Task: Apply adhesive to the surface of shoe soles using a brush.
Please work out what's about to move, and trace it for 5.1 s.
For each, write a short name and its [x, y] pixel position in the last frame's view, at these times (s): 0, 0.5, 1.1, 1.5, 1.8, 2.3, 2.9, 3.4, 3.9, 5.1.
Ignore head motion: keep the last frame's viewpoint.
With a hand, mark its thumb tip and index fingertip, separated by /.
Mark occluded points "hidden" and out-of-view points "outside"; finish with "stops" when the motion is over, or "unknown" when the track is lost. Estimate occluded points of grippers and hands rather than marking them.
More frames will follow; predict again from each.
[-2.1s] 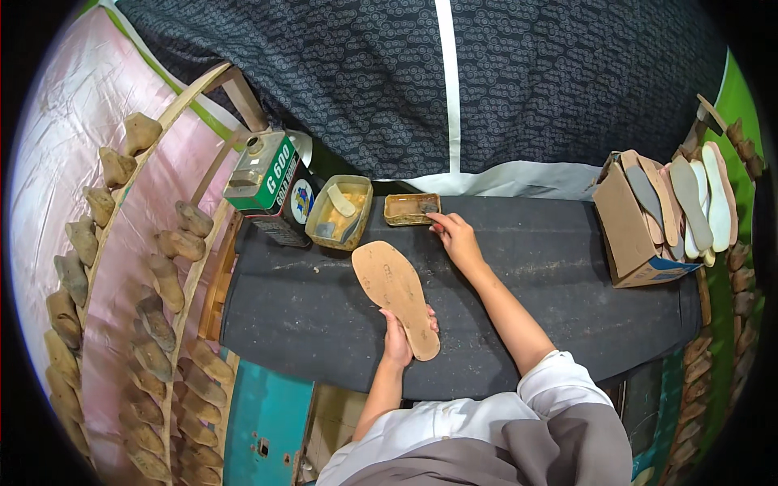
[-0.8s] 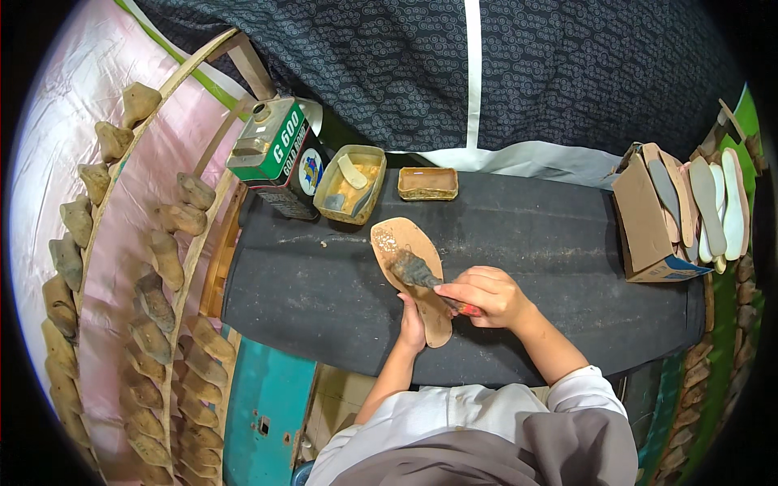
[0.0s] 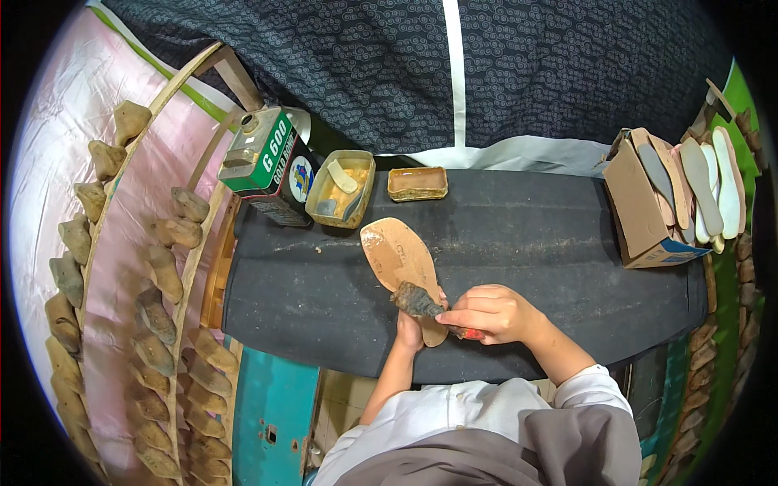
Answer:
tan shoe sole: [406, 276] [401, 270] [401, 266] [393, 269] [405, 275] [406, 277] [411, 282] [419, 283] [406, 281] [389, 289]
glue brush with red handle: [436, 312] [442, 314] [461, 307] [455, 319] [458, 276] [459, 267] [457, 257] [474, 264] [456, 261] [447, 184]
left hand: [397, 297]/[436, 286] [389, 290]/[432, 284] [381, 288]/[429, 279] [371, 291]/[417, 279] [388, 295]/[434, 289] [388, 299]/[432, 287] [393, 301]/[436, 298] [398, 301]/[441, 300] [385, 298]/[432, 298] [371, 307]/[412, 299]
right hand: [456, 329]/[443, 316] [461, 330]/[448, 320] [478, 326]/[467, 312] [478, 334]/[463, 323] [472, 308]/[468, 287] [487, 296]/[473, 276] [477, 288]/[471, 266] [493, 296]/[486, 273] [470, 290]/[464, 270] [463, 195]/[450, 181]

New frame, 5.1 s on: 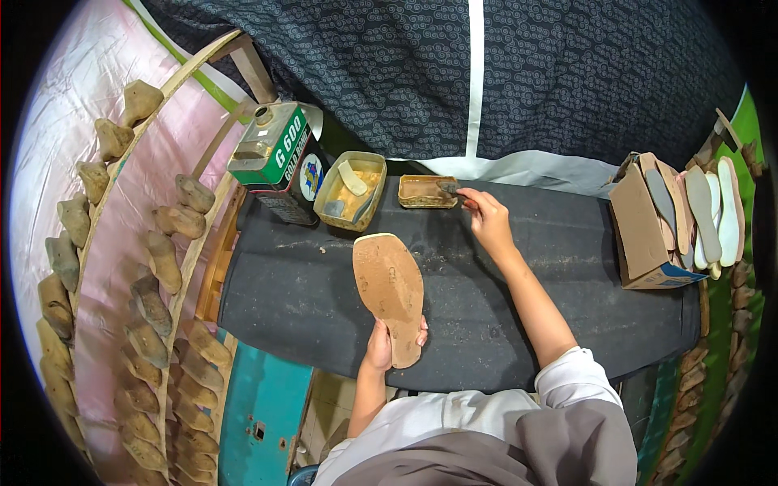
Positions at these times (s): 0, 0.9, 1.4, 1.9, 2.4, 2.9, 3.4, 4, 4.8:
tan shoe sole: [393, 296] [374, 276] [400, 286] [379, 281] [386, 280] [380, 283] [378, 287] [367, 276] [369, 266]
glue brush with red handle: [457, 194] [438, 318] [471, 284] [463, 317] [452, 311] [475, 276] [459, 193] [456, 247] [454, 329]
left hand: [374, 313]/[415, 307] [359, 298]/[395, 280] [380, 307]/[427, 303] [361, 302]/[407, 287] [370, 302]/[414, 289] [362, 301]/[414, 295] [357, 306]/[411, 298] [351, 291]/[403, 277] [356, 283]/[404, 266]
right hand: [472, 207]/[460, 192] [460, 341]/[446, 328] [486, 314]/[482, 297] [480, 336]/[473, 322] [468, 336]/[464, 322] [504, 298]/[488, 279] [469, 203]/[461, 190] [482, 268]/[465, 251] [471, 351]/[461, 339]

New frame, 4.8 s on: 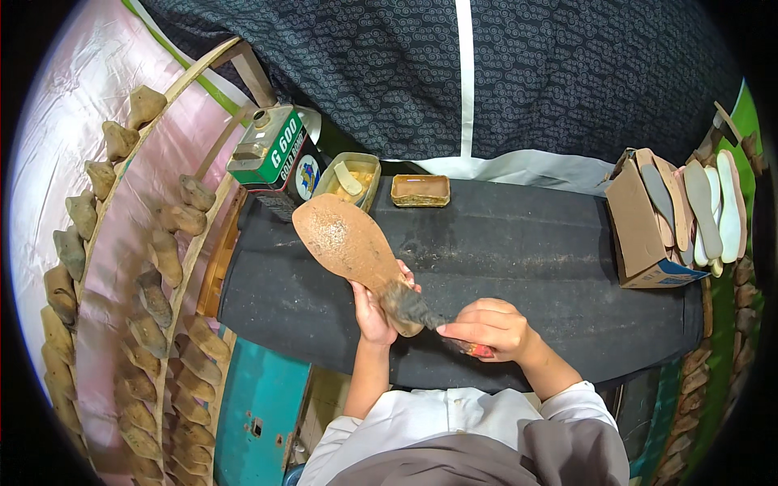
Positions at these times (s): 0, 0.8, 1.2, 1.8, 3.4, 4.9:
tan shoe sole: [359, 260] [339, 263] [327, 269] [346, 278] [335, 271] [324, 274]
glue brush with red handle: [436, 322] [434, 333] [459, 338] [447, 189] [417, 310] [451, 334]
left hand: [346, 277]/[393, 261] [320, 282]/[365, 253] [307, 287]/[351, 258] [324, 295]/[373, 276] [314, 289]/[348, 259] [296, 292]/[332, 256]
right hand: [454, 345]/[442, 331] [457, 355]/[447, 344] [488, 349]/[467, 340] [461, 195]/[450, 183] [440, 331]/[424, 319] [466, 352]/[455, 341]

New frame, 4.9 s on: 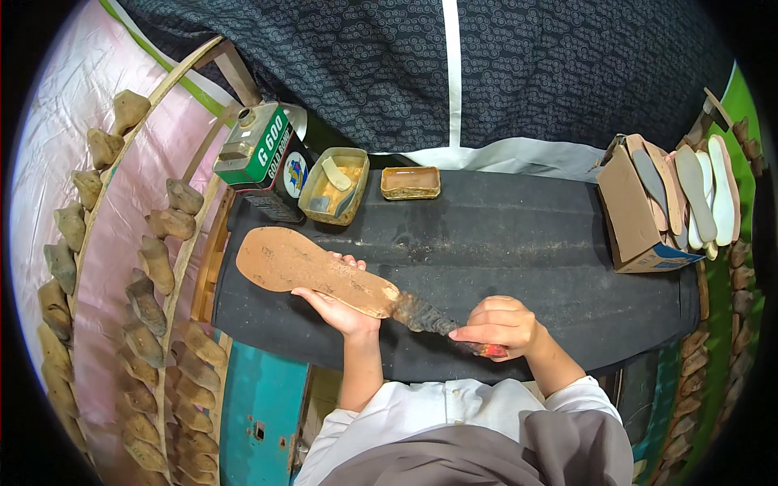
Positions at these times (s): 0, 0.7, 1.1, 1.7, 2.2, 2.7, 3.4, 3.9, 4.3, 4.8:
tan shoe sole: [316, 272] [315, 282] [310, 294] [316, 289] [324, 285] [324, 282] [318, 260] [309, 267] stops
glue brush with red handle: [449, 327] [456, 171] [422, 176] [436, 174] [438, 178] [435, 194] [419, 331] [430, 337] [429, 335] [440, 333]
left hand: [288, 293]/[323, 254] [288, 304]/[321, 270] [290, 312]/[321, 282] [295, 309]/[330, 280] [303, 301]/[336, 274] [302, 297]/[341, 272] [296, 282]/[334, 251] [286, 287]/[318, 251] stops
right hand: [465, 345]/[454, 334] [463, 176]/[457, 167] [435, 176]/[423, 167] [452, 178]/[437, 167] [456, 186]/[444, 174] [463, 210]/[441, 190] [439, 347]/[424, 337] [451, 350]/[438, 342] [452, 351]/[441, 342] [465, 346]/[452, 337]

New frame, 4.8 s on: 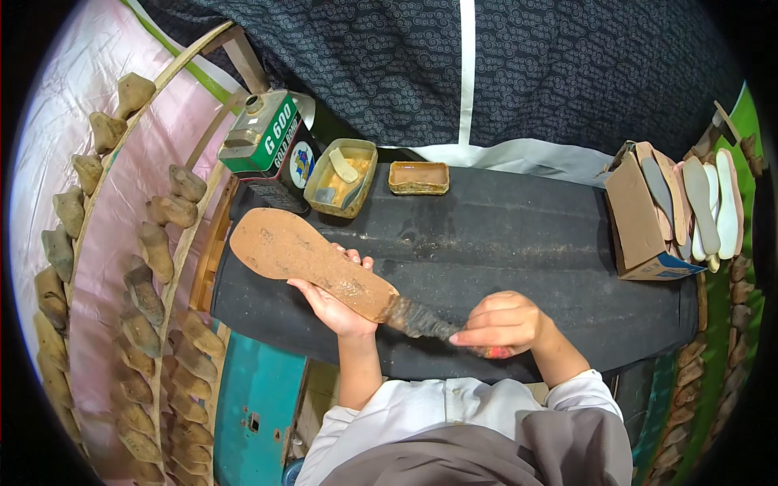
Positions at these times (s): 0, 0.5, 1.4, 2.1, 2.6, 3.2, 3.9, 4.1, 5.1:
tan shoe sole: [312, 260] [319, 265] [329, 264] [322, 269] [328, 263] [329, 259] [326, 266] [321, 265] [336, 295]
glue brush with red handle: [447, 332] [461, 309] [463, 325] [459, 350] [452, 323] [444, 331] [467, 335] [450, 333] [443, 184]
left hand: [287, 283]/[321, 247] [291, 279]/[325, 245] [301, 276]/[338, 247] [296, 288]/[327, 250] [302, 283]/[338, 248] [308, 282]/[350, 249] [302, 283]/[338, 251] [301, 285]/[337, 250] [316, 312]/[359, 295]
right hand: [471, 346]/[459, 337] [482, 331]/[470, 323] [480, 348]/[472, 339] [480, 362]/[469, 359] [469, 349]/[463, 338] [464, 352]/[455, 343] [490, 348]/[472, 343] [481, 348]/[461, 341] [455, 193]/[446, 180]

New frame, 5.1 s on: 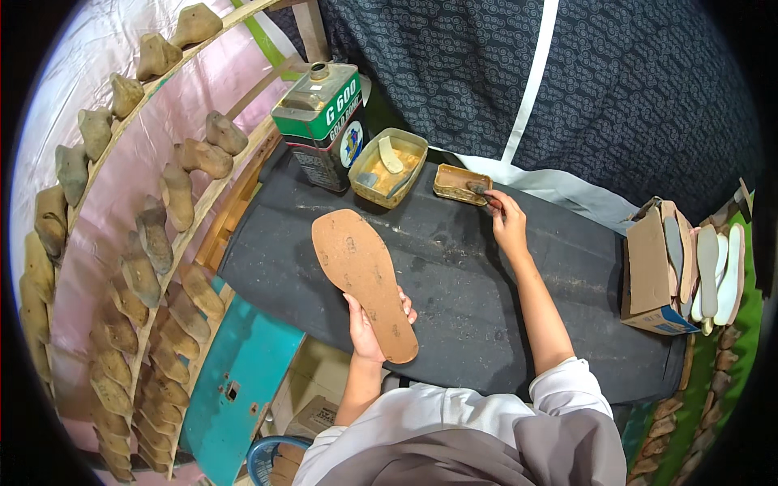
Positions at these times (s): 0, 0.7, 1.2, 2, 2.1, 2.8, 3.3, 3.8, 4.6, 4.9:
tan shoe sole: [366, 282] [365, 296] [384, 370] outside outside [308, 479] [316, 472] [310, 475] hidden hidden
left hand: [340, 294]/[390, 286] [346, 311]/[393, 294] [378, 395]/[399, 358] outside outside outside [315, 485]/[310, 481] outside [352, 458]/[357, 452] [490, 427]/[496, 422]
right hand: [493, 207]/[489, 193] [538, 242]/[552, 217] [438, 417]/[443, 371] [413, 485]/[387, 474] outside/[370, 479] [330, 466]/[308, 459] [333, 466]/[318, 459] [329, 465]/[316, 456] [442, 479]/[444, 471] [567, 447]/[577, 437]

